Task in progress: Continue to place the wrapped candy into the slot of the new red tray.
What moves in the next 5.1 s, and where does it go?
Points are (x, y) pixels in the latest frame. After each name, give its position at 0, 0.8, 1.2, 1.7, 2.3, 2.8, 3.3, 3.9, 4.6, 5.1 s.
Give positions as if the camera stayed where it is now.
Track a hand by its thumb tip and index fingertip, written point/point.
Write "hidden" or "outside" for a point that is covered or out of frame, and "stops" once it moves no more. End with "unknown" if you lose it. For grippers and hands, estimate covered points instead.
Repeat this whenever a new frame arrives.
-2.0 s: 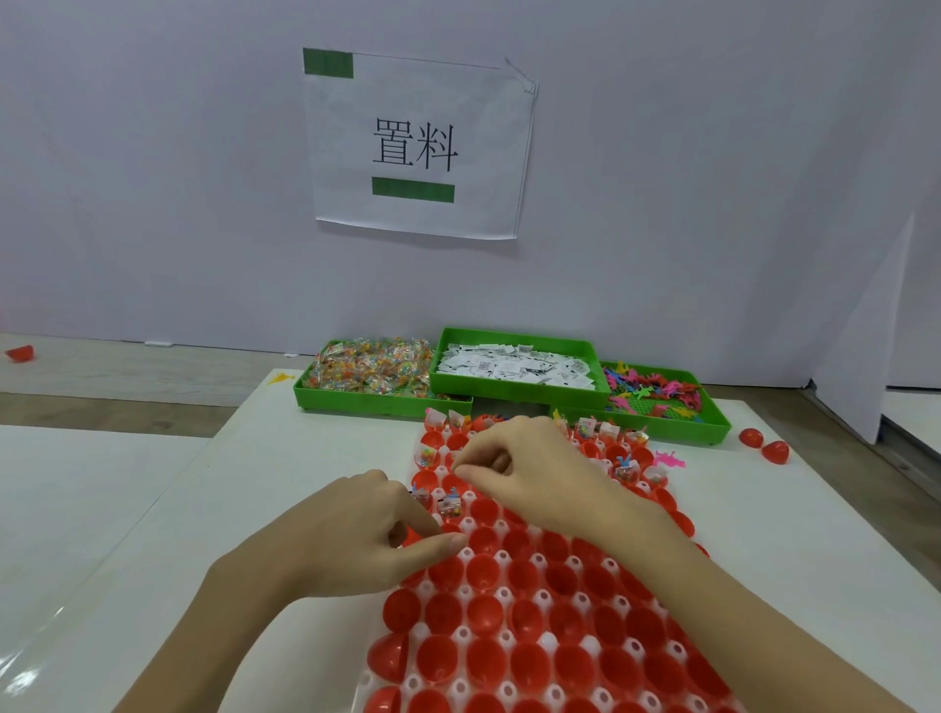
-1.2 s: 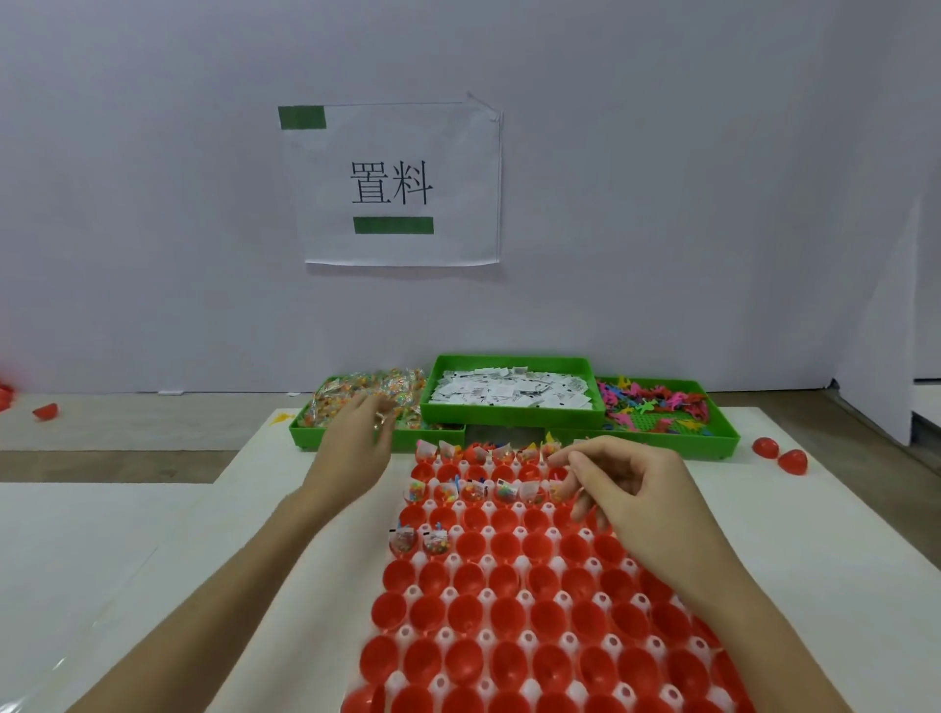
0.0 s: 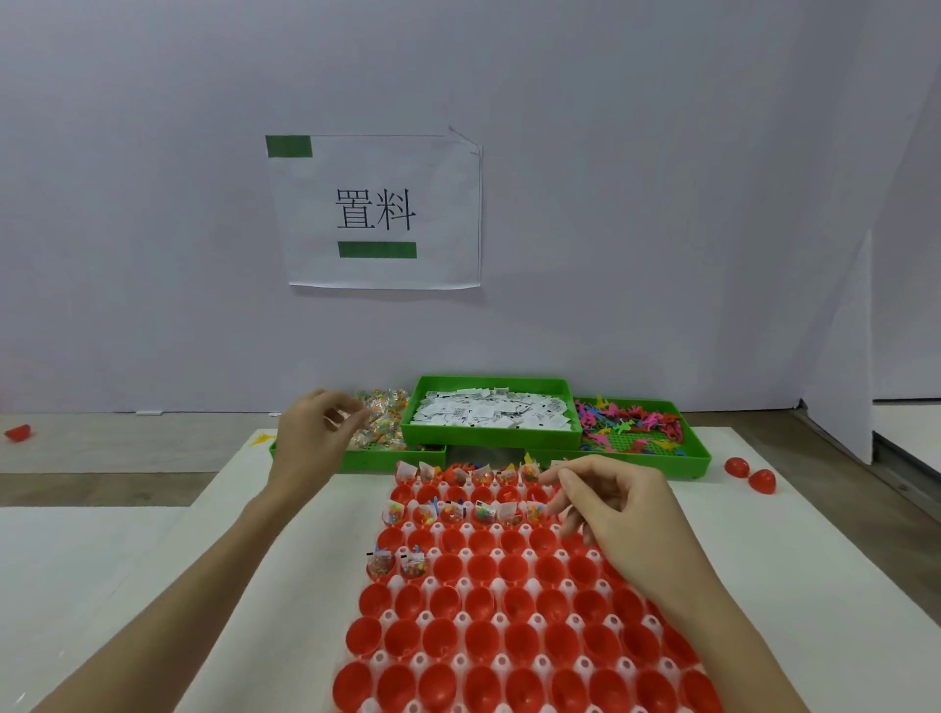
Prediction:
clear-wrapped candy: hidden (431, 516) (434, 518) (435, 514) (439, 520) (470, 553) (477, 555) (443, 534) (442, 539) (417, 515)
white paper slip: hidden hidden hidden (552, 419) (497, 484) (469, 559) (475, 569) (439, 541) stops
pink plastic toy: (625, 502) (625, 502) (625, 502) (625, 502) (625, 502) (625, 502) (625, 502) (646, 499) (454, 517) (422, 500)
left hand: (369, 414)/(362, 417) (426, 521)/(430, 512) (428, 522)/(431, 515) (425, 519)/(427, 515) (435, 521)/(437, 491) (464, 548)/(465, 536) (469, 556)/(465, 549) (438, 525)/(433, 531) (437, 538)/(432, 525) (417, 516)/(413, 502)
right hand: (563, 473)/(543, 478) (513, 431)/(502, 414) (516, 420)/(515, 421) (547, 414)/(573, 426) (504, 473)/(486, 469) (484, 549)/(472, 540) (487, 554)/(471, 544) (652, 481)/(645, 469) (458, 523)/(453, 512) (419, 514)/(422, 498)

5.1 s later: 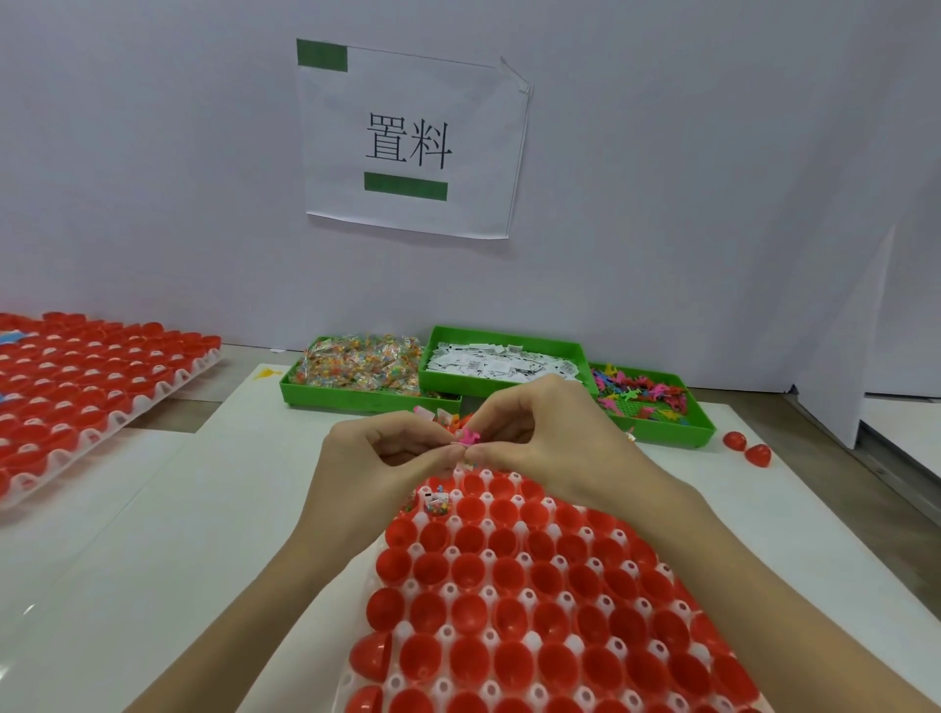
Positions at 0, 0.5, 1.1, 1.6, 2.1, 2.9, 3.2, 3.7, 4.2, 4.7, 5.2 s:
clear-wrapped candy: (462, 453) (472, 487) (461, 511) (461, 506) (451, 506) (467, 508) stops
white paper slip: (477, 482) (472, 481) hidden hidden hidden (471, 505) stops
pink plastic toy: (469, 438) (489, 478) (468, 502) (469, 499) (463, 497) (471, 495) stops
left hand: (461, 453)/(455, 440) (460, 454)/(459, 452) (488, 548)/(480, 541) (484, 544)/(487, 543) (485, 545)/(477, 543) (438, 432)/(426, 469) (365, 393)/(355, 374) (326, 382)/(317, 393) (334, 353)/(331, 354) (440, 401)/(452, 422) (441, 481)/(484, 437)
right hand: (462, 452)/(464, 437) (473, 482)/(473, 478) (469, 514)/(462, 497) (464, 499)/(473, 495) (458, 505)/(469, 495) (615, 404)/(587, 436) (630, 396)/(601, 428) (631, 401)/(603, 428) (629, 403)/(601, 432) (625, 408)/(600, 438) (561, 372)/(544, 370)

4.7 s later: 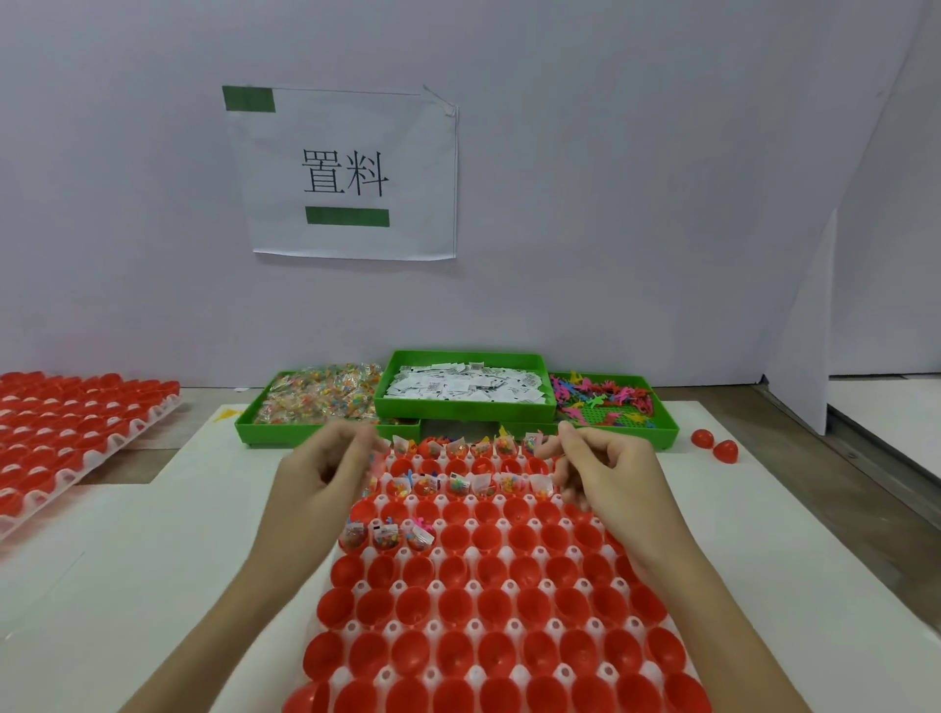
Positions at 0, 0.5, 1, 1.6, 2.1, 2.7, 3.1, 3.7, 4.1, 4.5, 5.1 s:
clear-wrapped candy: (376, 453) hidden hidden hidden (427, 523) (432, 521) (441, 520) (442, 522) (422, 510) (411, 491) (409, 491)
white paper slip: hidden hidden hidden (496, 388) (459, 498) (435, 518) (444, 516) (445, 514) (419, 525) (408, 514) (403, 516)
left hand: (371, 433)/(387, 452) (382, 514)/(420, 465) (374, 520)/(407, 482) (398, 504)/(404, 490) (428, 524)/(422, 519) (441, 531)/(433, 505) (442, 529)/(433, 487) (444, 530)/(436, 503) (420, 503)/(412, 503) (403, 488)/(393, 492) (404, 489)/(391, 498)
right hand: (563, 422)/(539, 455) (509, 388)/(494, 387) (479, 396)/(488, 398) (502, 378)/(501, 377) (473, 492)/(461, 484) (444, 514)/(433, 509) (457, 523)/(436, 507) (438, 531)/(434, 499) (526, 428)/(517, 427) (593, 423)/(564, 413) (606, 413)/(604, 404)

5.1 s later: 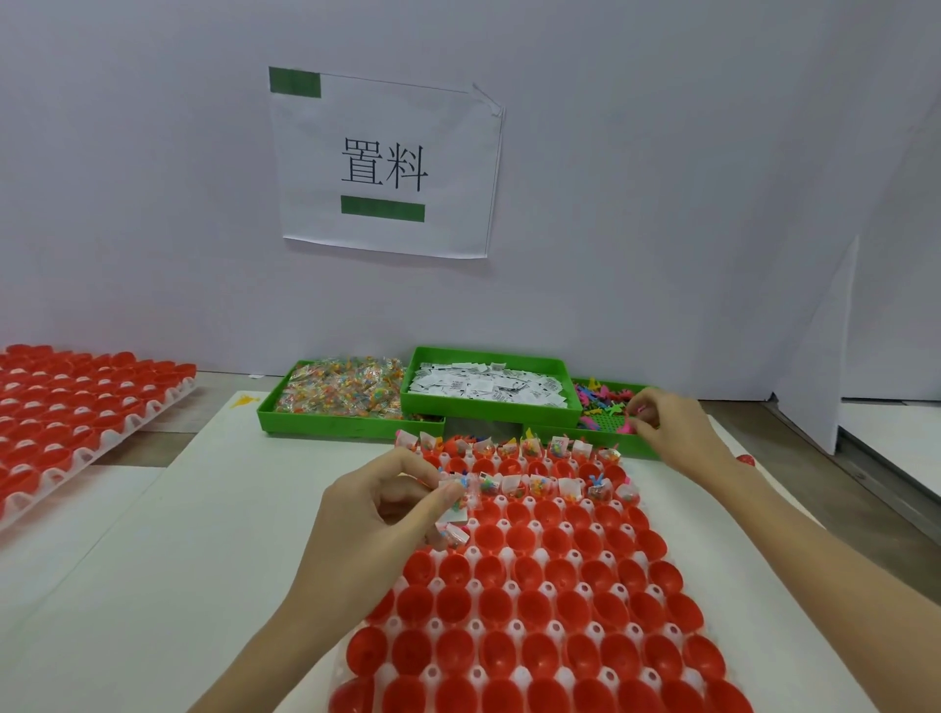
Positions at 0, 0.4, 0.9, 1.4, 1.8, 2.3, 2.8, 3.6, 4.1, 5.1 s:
clear-wrapped candy: (460, 488) (455, 487) (418, 448) (492, 521) (490, 523) (493, 511) (487, 538) (483, 539) (492, 538) (492, 538)
white paper slip: (454, 513) (451, 511) (417, 469) (488, 530) (487, 529) (491, 507) (486, 532) (492, 533) stops
pink plastic toy: (626, 426) (624, 428) (642, 401) (495, 502) (499, 511) (504, 492) hidden hidden hidden hidden
left hand: (456, 486)/(442, 494) (453, 486)/(440, 494) (415, 452)/(407, 456) (488, 524)/(480, 514) (490, 526)/(484, 504) (489, 527)/(488, 525) (524, 599)/(516, 588) (522, 606)/(516, 587) (507, 575)/(503, 574) (334, 406)/(358, 411)
right hand: (630, 422)/(627, 413) (632, 425)/(628, 422) (650, 398)/(651, 398) (504, 504)/(500, 496) (502, 535)/(498, 513) (497, 508)/(501, 502) (494, 532)/(484, 523) (488, 534)/(491, 528) (550, 447)/(529, 474) (604, 426)/(578, 458)

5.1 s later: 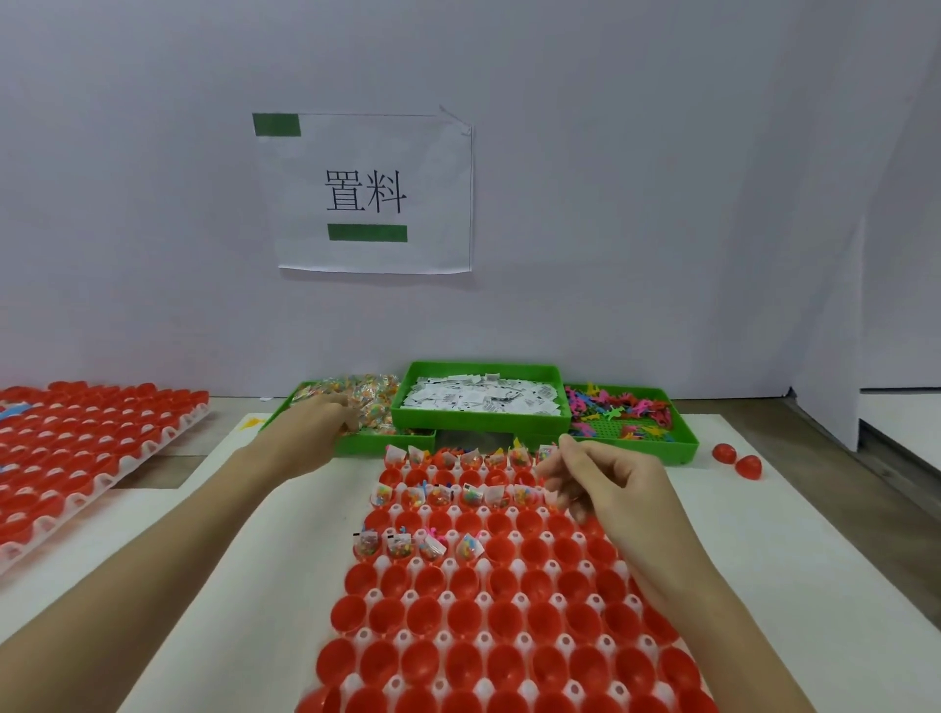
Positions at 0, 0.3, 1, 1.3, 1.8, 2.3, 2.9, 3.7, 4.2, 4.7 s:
clear-wrapped orange candy: hidden hidden (397, 479) (393, 482) (393, 491) (402, 491) (441, 515) (446, 526) stops
white paper slip: hidden hidden hidden hidden hidden (542, 397) (478, 485) (445, 530) stops
left hand: (327, 425)/(352, 428) (344, 428)/(341, 426) (404, 491)/(395, 480) (397, 488)/(389, 479) (400, 494)/(395, 488) (408, 498)/(399, 490) (436, 523)/(434, 503) (440, 535)/(444, 518) (438, 530)/(439, 514) (437, 527)/(437, 515)
right hand: (563, 434)/(536, 468) (564, 435)/(538, 467) (576, 448)/(555, 470) (555, 428)/(535, 420) (535, 409)/(542, 412) (537, 383)/(538, 386) (470, 489)/(478, 494) (538, 447)/(516, 458) (620, 429)/(624, 417) (619, 432)/(625, 432)

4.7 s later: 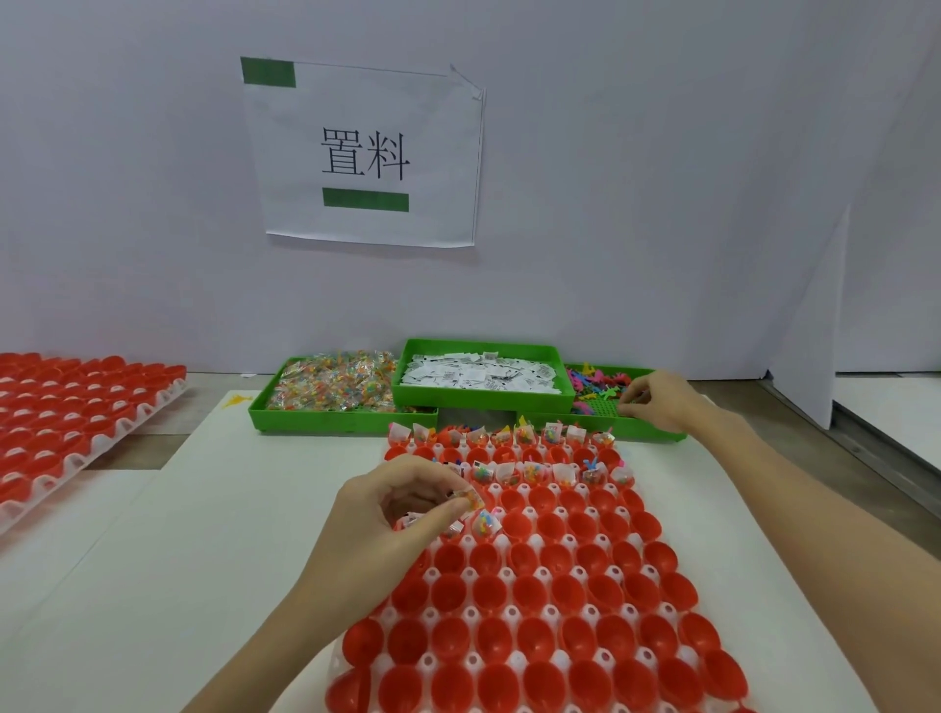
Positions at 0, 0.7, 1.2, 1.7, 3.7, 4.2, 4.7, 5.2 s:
clear-wrapped orange candy: (472, 500) (469, 499) (465, 497) (491, 514) (514, 527) (515, 527) (520, 526) (526, 524)
white paper slip: (470, 504) (468, 504) (467, 501) (494, 517) (512, 524) (512, 524) (519, 521) (526, 518)
left hand: (466, 504)/(469, 492) (468, 501)/(468, 489) (465, 501)/(466, 488) (488, 523)/(481, 498) unknown
right hand: (618, 411)/(623, 411) (629, 393)/(632, 402) (625, 371)/(617, 364) (498, 487)/(493, 468) (519, 523)/(517, 519) (512, 517)/(521, 506) (502, 509)/(536, 553) (543, 465)/(555, 508)

